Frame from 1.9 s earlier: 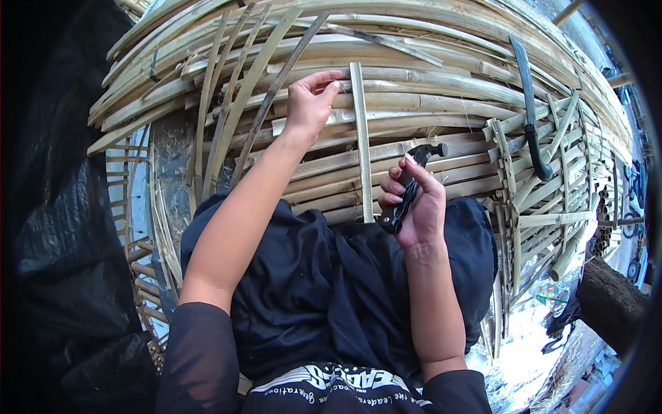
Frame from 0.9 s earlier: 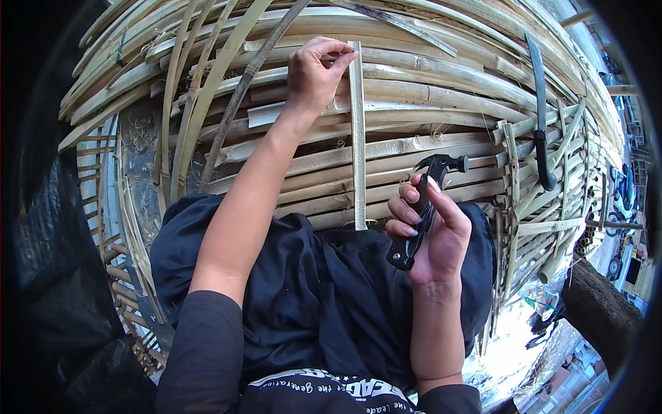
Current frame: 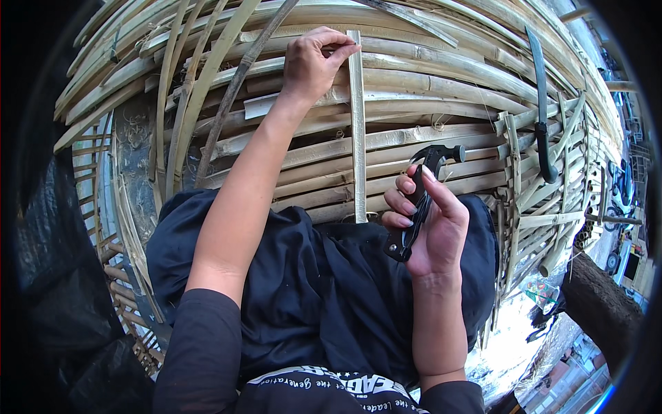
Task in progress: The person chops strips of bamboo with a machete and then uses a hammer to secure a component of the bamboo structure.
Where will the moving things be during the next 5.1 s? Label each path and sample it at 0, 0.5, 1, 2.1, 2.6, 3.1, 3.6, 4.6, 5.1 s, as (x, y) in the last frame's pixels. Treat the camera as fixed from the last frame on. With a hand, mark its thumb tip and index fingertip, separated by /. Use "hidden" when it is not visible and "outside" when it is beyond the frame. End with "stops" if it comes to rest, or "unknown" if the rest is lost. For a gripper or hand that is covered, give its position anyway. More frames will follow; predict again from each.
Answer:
small black claw hammer: (419, 196) (417, 196) (416, 196) (412, 197) (443, 161) (486, 144) (450, 92) (426, 80) (403, 66)
right hand: (430, 173)/(416, 172) (427, 173)/(411, 170) (426, 173)/(410, 170) (421, 176)/(405, 168) (429, 167)/(435, 137) (473, 143)/(470, 139) (436, 100)/(439, 96) (413, 93)/(422, 89) (397, 84)/(407, 62)

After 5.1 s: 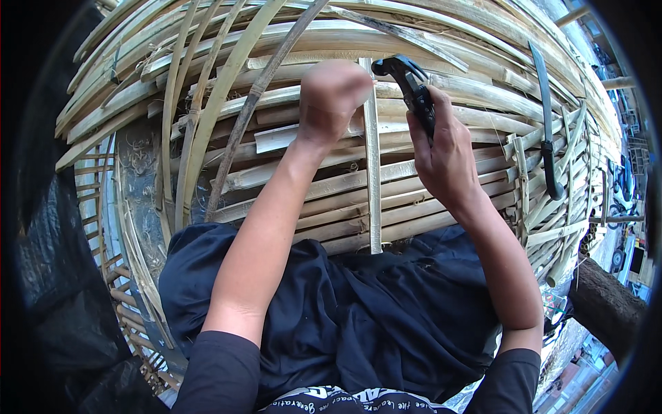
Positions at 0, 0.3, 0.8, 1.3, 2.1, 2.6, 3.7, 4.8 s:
small black claw hammer: (418, 96) (419, 96) (408, 102) (415, 101) (411, 102) (412, 104) (441, 103) (433, 100)

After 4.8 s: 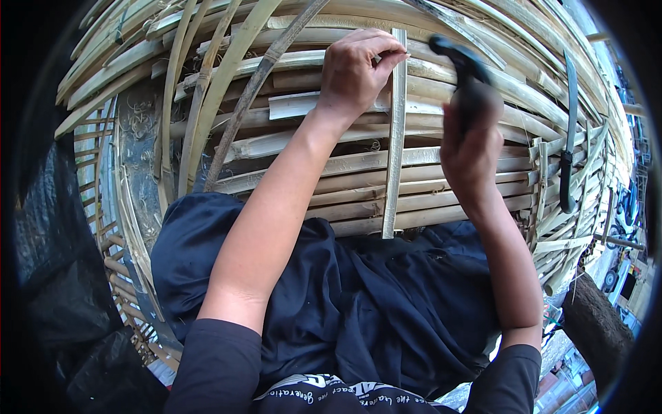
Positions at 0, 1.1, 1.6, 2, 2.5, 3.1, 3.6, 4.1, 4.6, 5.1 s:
small black claw hammer: (471, 88) (461, 87) (478, 93) (459, 84) (469, 82) (474, 89) (479, 78) (436, 84) (520, 94) (463, 87)
right hand: (446, 104)/(469, 81) (436, 103)/(459, 83) (448, 101)/(473, 86) (439, 103)/(464, 80) (443, 96)/(462, 75) (440, 101)/(461, 80) (448, 99)/(472, 79) (438, 100)/(456, 83) (454, 97)/(482, 84) (431, 101)/(449, 83)

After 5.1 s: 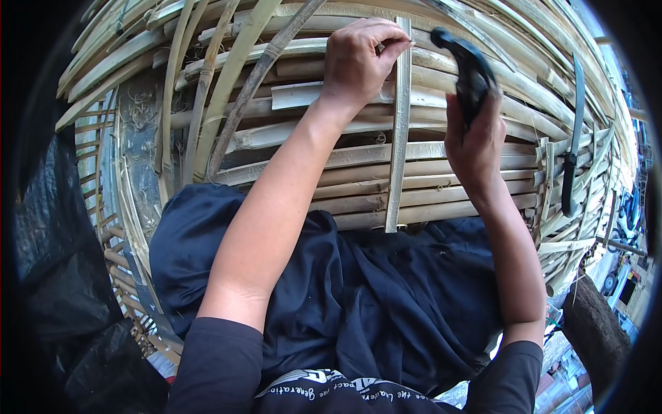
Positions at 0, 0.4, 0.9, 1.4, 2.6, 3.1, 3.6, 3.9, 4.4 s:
small black claw hammer: (473, 80) (450, 78) (449, 75) (539, 77) (530, 70) (480, 74) (493, 72) (484, 76) (513, 67)
right hand: (439, 93)/(458, 76) (442, 90)/(458, 76) (445, 87)/(462, 76) (478, 79)/(492, 71) (491, 83)/(500, 77) (443, 86)/(461, 73) (456, 89)/(476, 77) (442, 89)/(460, 75) (472, 82)/(484, 73)

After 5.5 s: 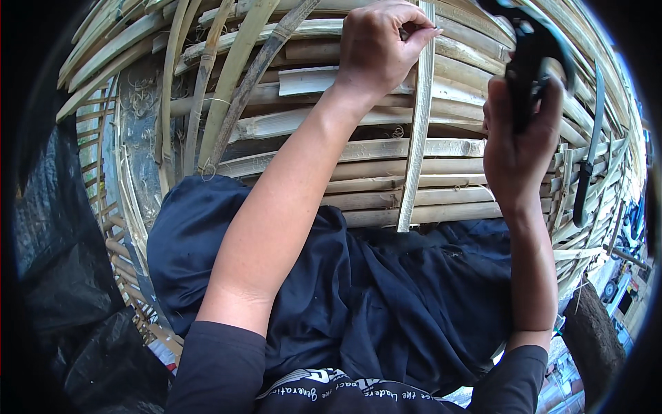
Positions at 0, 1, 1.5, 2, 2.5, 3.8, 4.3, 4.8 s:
small black claw hammer: (528, 64) (511, 62) (530, 57) (477, 64) (595, 102) (511, 70) (544, 69) (623, 146)
right hand: (491, 81)/(509, 63) (486, 74)/(499, 78) (496, 71)/(510, 70) (470, 80)/(484, 67) (565, 98)/(560, 63) (487, 78)/(504, 73) (505, 69)/(513, 66) unknown

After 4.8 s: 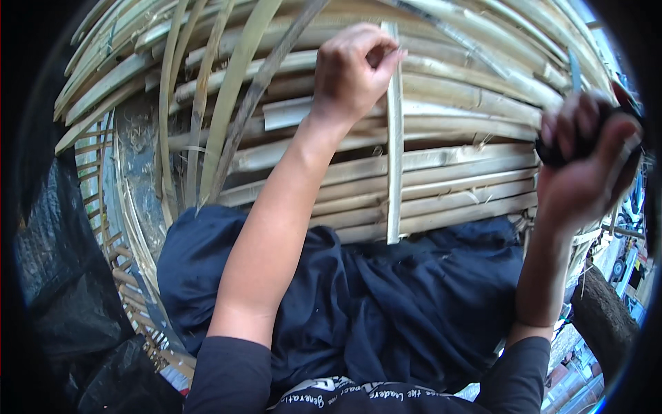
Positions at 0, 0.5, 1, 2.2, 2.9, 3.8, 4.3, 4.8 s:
small black claw hammer: (595, 129) hidden (557, 184) (461, 194) (460, 194) (453, 201) (452, 213) (479, 156)
small thin nail: hidden hidden hidden hidden (270, 156) (373, 94) (394, 47) (399, 47)
left hand: (402, 54)/(392, 47) (384, 27)/(379, 13) (319, 74)/(280, 0) (233, 136)/(227, 136) (241, 158)/(237, 160) (379, 103)/(368, 82) (407, 63)/(391, 46) (402, 49)/(385, 53)

